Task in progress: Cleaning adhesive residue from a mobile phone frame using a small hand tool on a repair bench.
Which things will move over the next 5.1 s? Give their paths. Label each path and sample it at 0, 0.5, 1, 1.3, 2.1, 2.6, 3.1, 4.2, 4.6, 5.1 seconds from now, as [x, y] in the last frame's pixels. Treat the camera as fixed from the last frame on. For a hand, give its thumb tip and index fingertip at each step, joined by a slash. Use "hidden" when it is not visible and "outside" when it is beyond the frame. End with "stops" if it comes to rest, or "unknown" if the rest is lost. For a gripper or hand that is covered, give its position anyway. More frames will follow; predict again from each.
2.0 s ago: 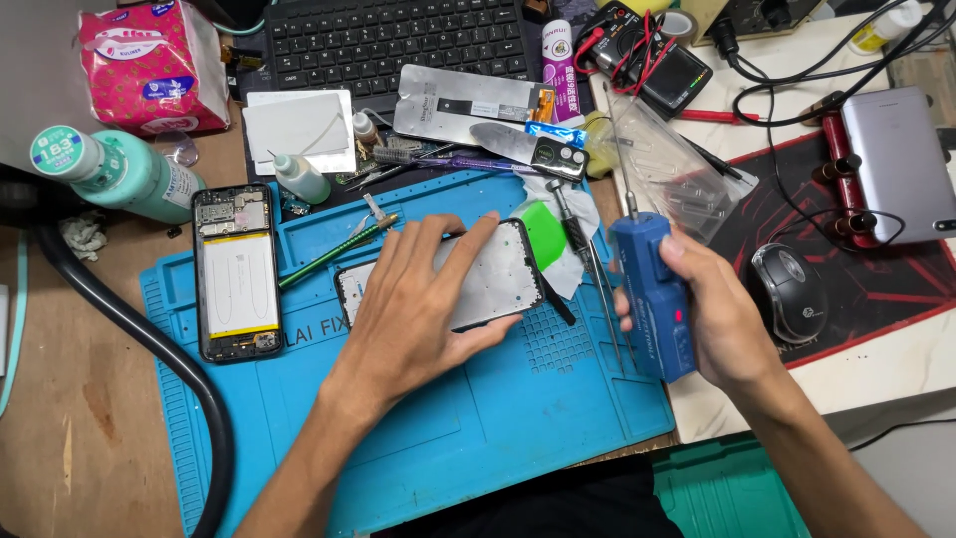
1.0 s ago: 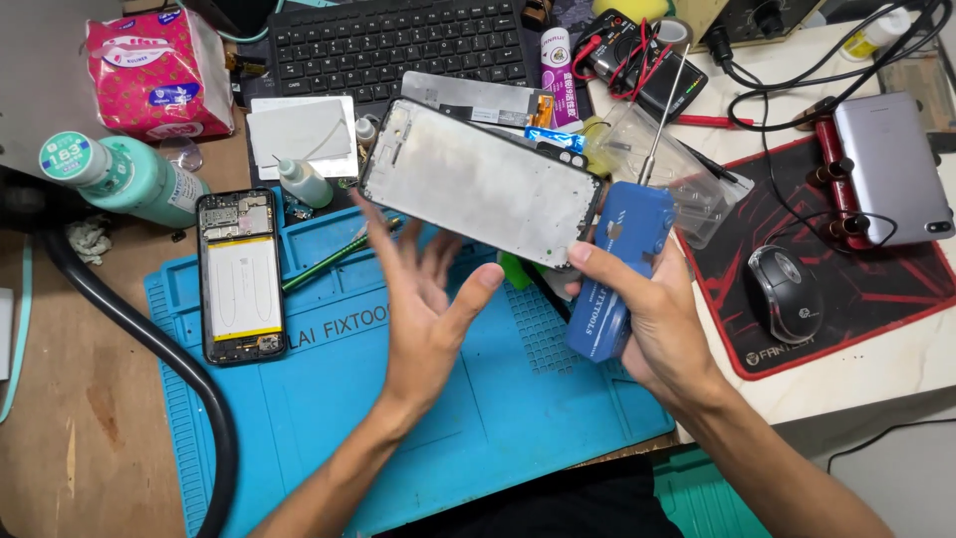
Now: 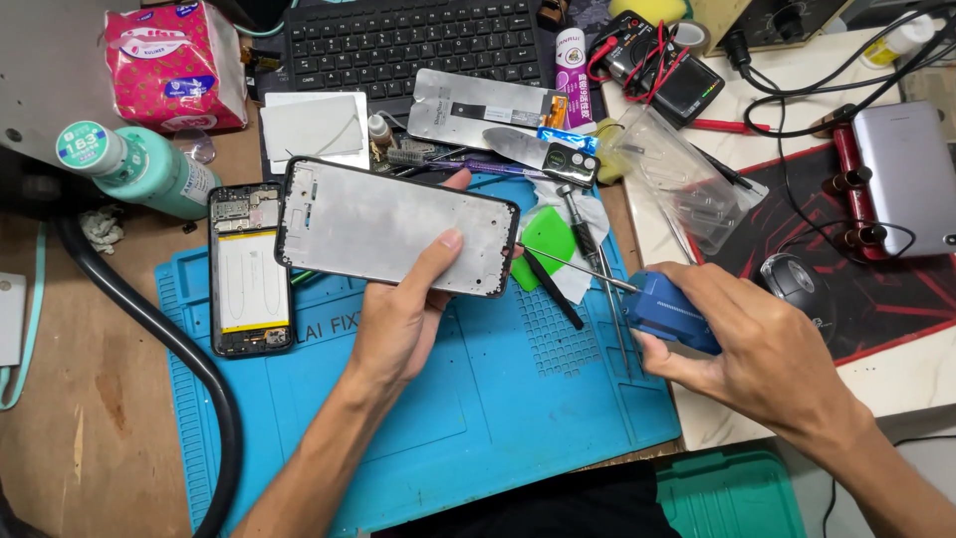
phone frame with silver plate and black rim: [397, 227] [405, 229] [409, 230] [410, 231] [419, 239] [423, 238] [415, 242] [451, 244] [462, 258] [433, 278]
blue electric glue remover tool: [675, 312] [673, 317] [674, 323] [673, 325] [684, 313] [684, 316] [678, 285] [696, 292] stops
left hand: [458, 232]/[455, 176] [467, 238]/[456, 182] [468, 239]/[466, 187] [471, 239]/[466, 189] [481, 255]/[492, 204] [486, 255]/[497, 205] [473, 249]/[453, 206] [481, 238]/[424, 162] [534, 318]/[522, 210] [492, 312]/[468, 224]
right hand: [640, 342]/[657, 276] [640, 348]/[656, 278] [642, 351]/[655, 281] [642, 352]/[655, 286] [650, 343]/[671, 277] [651, 343]/[670, 283] [637, 290]/[674, 233] [549, 264]/[541, 263] [547, 251]/[548, 257] [545, 289]/[546, 256]

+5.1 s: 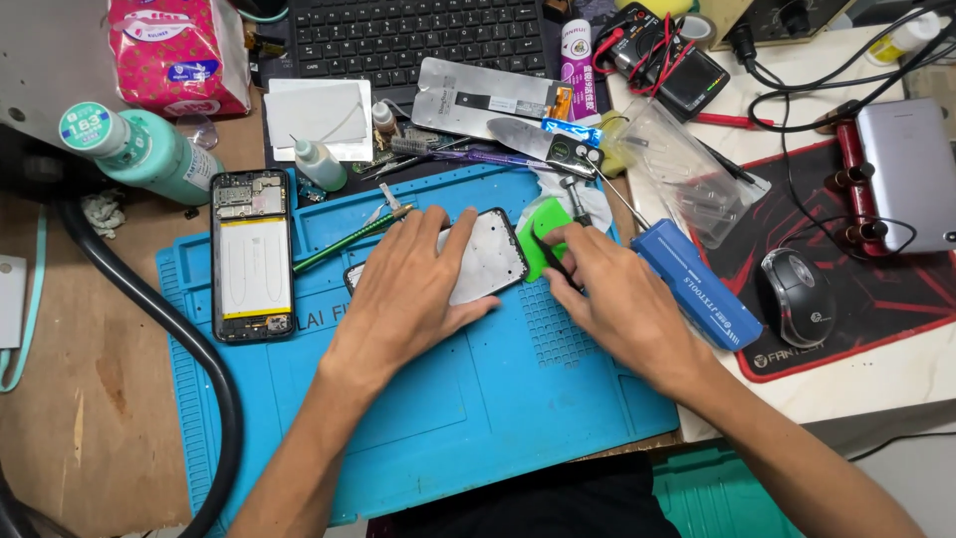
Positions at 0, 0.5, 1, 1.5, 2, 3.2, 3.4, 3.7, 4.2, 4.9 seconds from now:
phone frame with silver plate and black rim: [436, 266] [448, 276] [452, 273] [451, 272] [451, 272] [453, 269] [453, 269] [454, 270] stops
black tweezers: [557, 266] [553, 246] [555, 240] [553, 240] [549, 241] [560, 233] [560, 234] [559, 232] [554, 228] [556, 239]
left hand: [494, 301]/[471, 212] [509, 308]/[478, 225] [501, 308]/[483, 224] [507, 304]/[487, 219] [509, 305]/[487, 220] [512, 300]/[490, 216] [512, 300]/[490, 216] [514, 300]/[492, 218] stops
right hand: [547, 279]/[549, 246] [543, 252]/[549, 250] [541, 250]/[547, 251] [538, 249]/[546, 246] [537, 251]/[545, 249] [536, 245]/[547, 250] [537, 244]/[549, 249] [537, 243]/[548, 248] [536, 239]/[544, 245] [540, 249]/[548, 252]

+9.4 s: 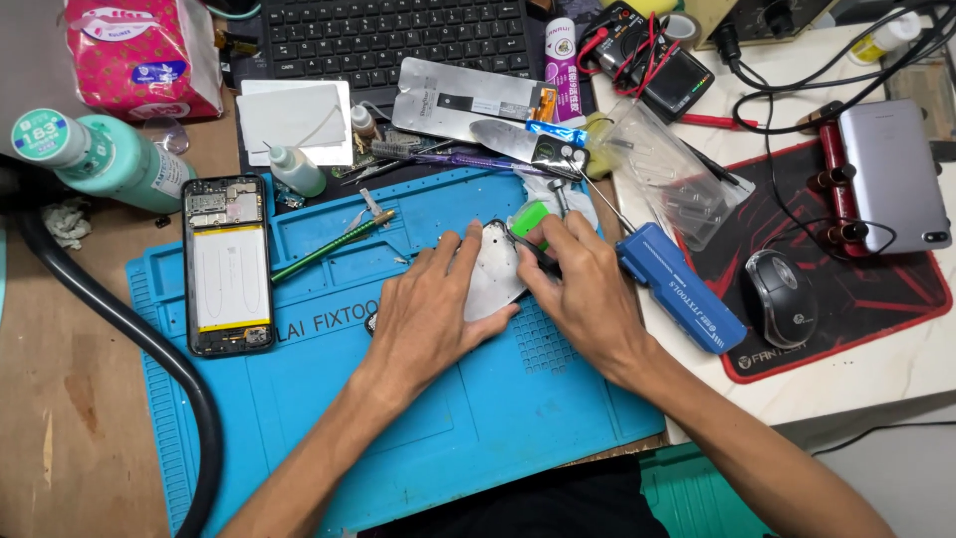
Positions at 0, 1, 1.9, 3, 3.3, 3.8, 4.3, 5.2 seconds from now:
black tweezers: [542, 260] [549, 265] [551, 259] [552, 263] [551, 261] [554, 268] [563, 261] [577, 252]
right hand: [523, 250]/[529, 246] [526, 258]/[535, 254] [526, 251]/[534, 247] [527, 252]/[536, 251] [527, 250]/[533, 250] [533, 262]/[541, 258] [541, 251]/[547, 238] [535, 239]/[533, 240]

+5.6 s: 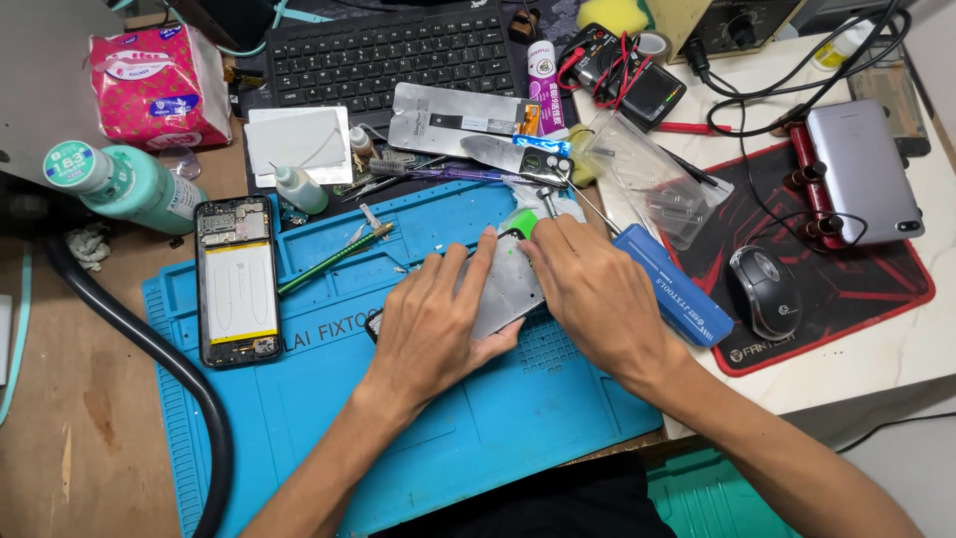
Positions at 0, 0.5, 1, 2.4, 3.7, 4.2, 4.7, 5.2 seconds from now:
phone frame with silver plate and black rim: [459, 297] [462, 303] [460, 282] [486, 221] [411, 200] [427, 199] [425, 196] [401, 197]
blue electric glue remover tool: [672, 285] [672, 285] [672, 285] [657, 276] [625, 288] stops
left hand: [520, 319]/[494, 234] [522, 330]/[502, 244] [513, 307]/[506, 218] [544, 256]/[553, 244] [495, 210]/[517, 199] [508, 206]/[529, 195] [501, 204]/[524, 190] [473, 214]/[471, 168]
right hand: [531, 242]/[533, 244] [535, 259]/[534, 253] [541, 216]/[561, 242] [622, 272]/[647, 220] [601, 307]/[617, 249] [598, 305]/[614, 250] [600, 301]/[615, 247] [592, 308]/[605, 258]

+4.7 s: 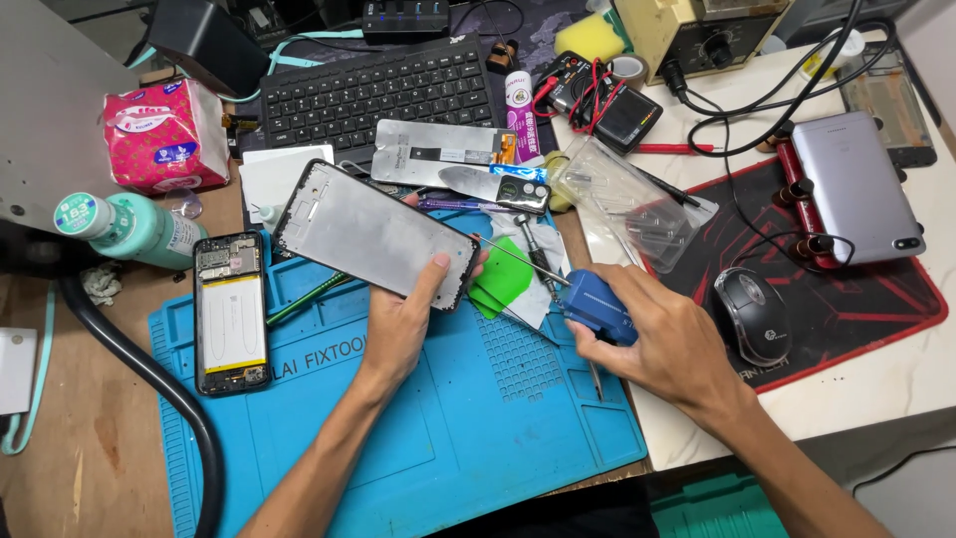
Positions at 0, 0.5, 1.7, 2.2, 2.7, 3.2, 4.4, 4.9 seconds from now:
phone frame with silver plate and black rim: [376, 235] [362, 234] [355, 230] [351, 232] [354, 231] [353, 232] [344, 234] [375, 234]
blue electric glue remover tool: [605, 309] [599, 315] [600, 317] [600, 318] [600, 320] [599, 322] [603, 318] [593, 337]
left hand: [451, 240]/[477, 224] [431, 248]/[431, 203] [450, 245]/[443, 231] [439, 247]/[433, 229] [423, 252]/[406, 193] [424, 258]/[407, 197] [424, 258]/[428, 235] [373, 242]/[429, 224]
right hand: [571, 327]/[587, 272] [566, 334]/[580, 282] [570, 333]/[580, 287] [569, 337]/[580, 289] [569, 337]/[578, 292] [571, 341]/[579, 294] [575, 335]/[582, 285] [567, 357]/[573, 309]

